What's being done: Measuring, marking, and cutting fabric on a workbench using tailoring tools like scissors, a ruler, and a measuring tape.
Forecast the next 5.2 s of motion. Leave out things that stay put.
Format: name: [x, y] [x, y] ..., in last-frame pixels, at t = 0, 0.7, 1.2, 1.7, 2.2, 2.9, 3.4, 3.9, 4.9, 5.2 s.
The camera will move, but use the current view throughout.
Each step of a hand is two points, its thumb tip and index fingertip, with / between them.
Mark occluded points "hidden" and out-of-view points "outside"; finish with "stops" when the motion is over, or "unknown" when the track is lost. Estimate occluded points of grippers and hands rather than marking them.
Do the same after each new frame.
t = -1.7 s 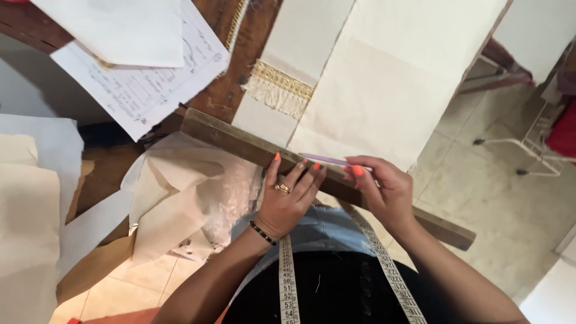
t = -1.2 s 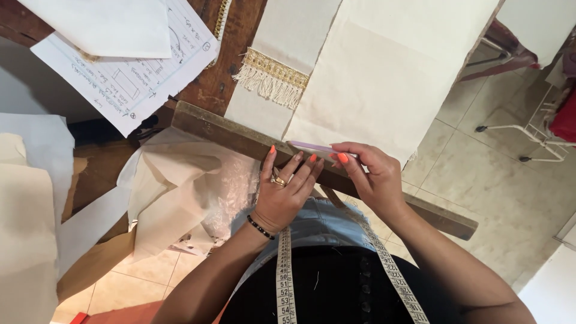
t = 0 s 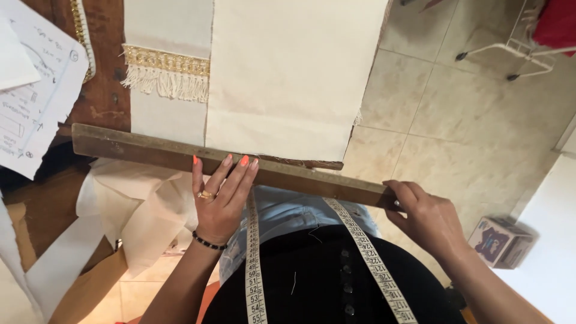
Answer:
long wooden ruler: [248, 171] [276, 164] [270, 163] [272, 163] [270, 164] [266, 164] [253, 164] [255, 164] [268, 163] [266, 162]
lilac marking pen: [396, 203] [399, 190] [401, 181] [403, 180] [402, 181] [274, 146] [239, 148] [245, 145] [319, 149] [374, 155]
left hand: [249, 176]/[257, 164] [249, 162]/[257, 154] [248, 161]/[256, 153] [246, 161]/[256, 153] [247, 161]/[257, 153] [249, 165]/[253, 154] [246, 167]/[249, 155] [245, 168]/[251, 155] [250, 163]/[258, 153] [249, 160]/[260, 153]
right hand: [387, 210]/[391, 184] [394, 188]/[387, 162] [393, 186]/[387, 160] [395, 187]/[390, 160] [393, 185]/[389, 162] [287, 153]/[279, 143] [249, 149]/[243, 143] [256, 142]/[250, 138] [324, 152]/[321, 145] [387, 157]/[380, 152]

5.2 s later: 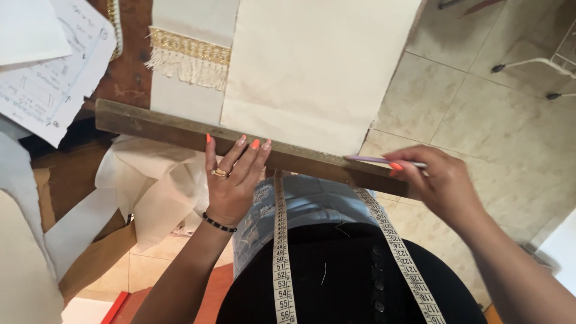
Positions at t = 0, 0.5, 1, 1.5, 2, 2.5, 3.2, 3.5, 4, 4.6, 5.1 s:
long wooden ruler: [275, 155] [269, 162] [207, 164] [213, 164] [219, 193] [363, 265] [440, 249] [421, 51] outside [484, 4] [459, 1]
lilac marking pen: [385, 160] [295, 131] [202, 110] [70, 93] [313, 173] [488, 231] [565, 174] outside outside outside outside
left hand: [258, 152]/[269, 145] [260, 155]/[264, 143] [248, 158]/[251, 146] [251, 157]/[259, 145] [266, 187]/[268, 167] [364, 239]/[364, 245] [421, 240]/[428, 247] [375, 183]/[360, 179] [354, 166]/[355, 158] [341, 166]/[335, 168] [346, 168]/[306, 152]
right hand: [399, 164]/[392, 158] [302, 142]/[296, 133] [194, 111]/[198, 103] [69, 106]/[97, 102] [323, 187]/[323, 140] [490, 276]/[453, 219] [544, 197]/[525, 175] [557, 131]/[553, 96] outside outside [574, 97]/[575, 61]

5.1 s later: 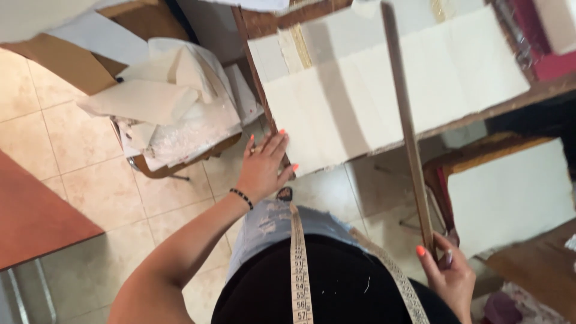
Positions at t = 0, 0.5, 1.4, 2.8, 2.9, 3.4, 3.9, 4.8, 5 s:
long wooden ruler: [409, 135] [391, 143] [469, 103] [458, 10] [471, 0] [419, 15] stops
lilac marking pen: [448, 259] [441, 253] [475, 228] [512, 111] [513, 108] hidden hidden [345, 148] [345, 136]
white and yellow measuring tape: [299, 270] [299, 270] [299, 270] [380, 188] [367, 204] [345, 163] [353, 151] [318, 155] [312, 140]
left hand: [295, 165]/[287, 137] [296, 167]/[286, 136] [355, 140]/[354, 109] [366, 184]/[379, 175] [348, 196]/[356, 190] [309, 195]/[310, 209] [279, 217]/[276, 224] [304, 172]/[299, 168] [292, 173]/[290, 172]
right hand: [421, 251]/[433, 236] [414, 247]/[429, 232] [446, 220]/[465, 211] [478, 117]/[497, 104] [480, 111]/[494, 113] [396, 159]/[387, 112] [431, 139]/[415, 127] [340, 159]/[334, 162] [334, 142]/[339, 147]

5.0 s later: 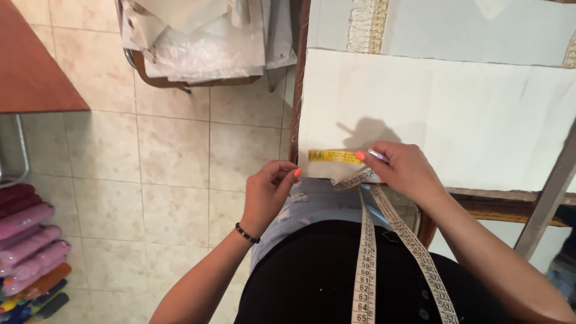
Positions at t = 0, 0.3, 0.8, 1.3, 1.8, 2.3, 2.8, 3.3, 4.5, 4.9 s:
lilac marking pen: [378, 156] [373, 157] [375, 156] [375, 156] [375, 156] [373, 154] [366, 160] [368, 152] [363, 153] [370, 142]
white and yellow measuring tape: [340, 157] [340, 157] [341, 156] [340, 156] [340, 155] [338, 155] [335, 155] [334, 152] [331, 152] [335, 143]
left hand: [299, 173]/[297, 169] [305, 182]/[311, 171] [312, 185]/[319, 163] [311, 185]/[318, 162] [311, 186]/[317, 162] [310, 185]/[316, 162] [310, 184]/[315, 160] [320, 186]/[316, 157] [310, 182]/[306, 157] [315, 177]/[308, 149]
right hand: [362, 158]/[364, 162] [357, 159]/[360, 163] [357, 154]/[359, 164] [356, 154]/[362, 167] [355, 152]/[363, 166] [355, 151]/[360, 164] [356, 163]/[353, 152] [353, 152]/[356, 161] [346, 156]/[352, 162] [352, 148]/[358, 156]

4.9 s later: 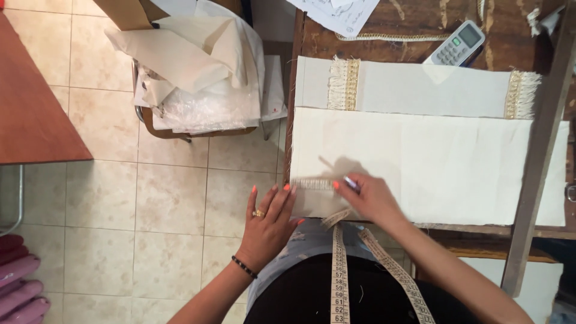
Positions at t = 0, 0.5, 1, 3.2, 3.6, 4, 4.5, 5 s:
lilac marking pen: [351, 183] [357, 131] [355, 128] [567, 257] [487, 221] [384, 174] [332, 161] [328, 157]
white and yellow measuring tape: [320, 184] [325, 134] [322, 129] hidden [538, 268] [317, 227] [267, 177] [262, 172]
left hand: [303, 216]/[296, 190] [325, 167]/[304, 133] [319, 167]/[302, 135] unknown
right hand: [335, 189]/[342, 196] [343, 134]/[347, 138] [341, 132]/[343, 133] [533, 242]/[560, 246] [534, 262]/[526, 251] [358, 176]/[340, 180] [327, 161]/[323, 133] [321, 157]/[321, 131]

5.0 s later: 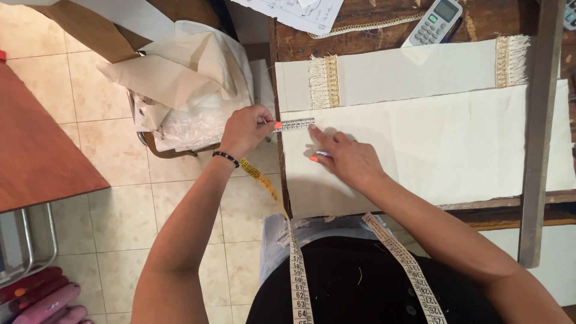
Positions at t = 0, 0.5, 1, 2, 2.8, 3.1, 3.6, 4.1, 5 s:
long wooden ruler: [540, 117] [540, 117] [540, 117] [540, 117] [513, 113] outside outside [570, 127] [570, 130]
lilac marking pen: [322, 154] [321, 151] [322, 152] [392, 180] [542, 219] outside outside outside outside
white and yellow measuring tape: [261, 178] [260, 174] [263, 170] [368, 180] [565, 136] [456, 180] [449, 180] stops
left hand: [277, 126]/[272, 124] [276, 126]/[271, 124] [275, 125]/[271, 123] [346, 189]/[349, 184] [552, 134]/[545, 139] [544, 104]/[531, 113] [525, 81]/[518, 86] [515, 80]/[512, 83] [517, 80]/[511, 82]
right hand: [315, 156]/[311, 129] [314, 155]/[310, 128] [315, 156]/[311, 127] [365, 202]/[360, 161] [525, 221]/[542, 215] outside outside outside outside

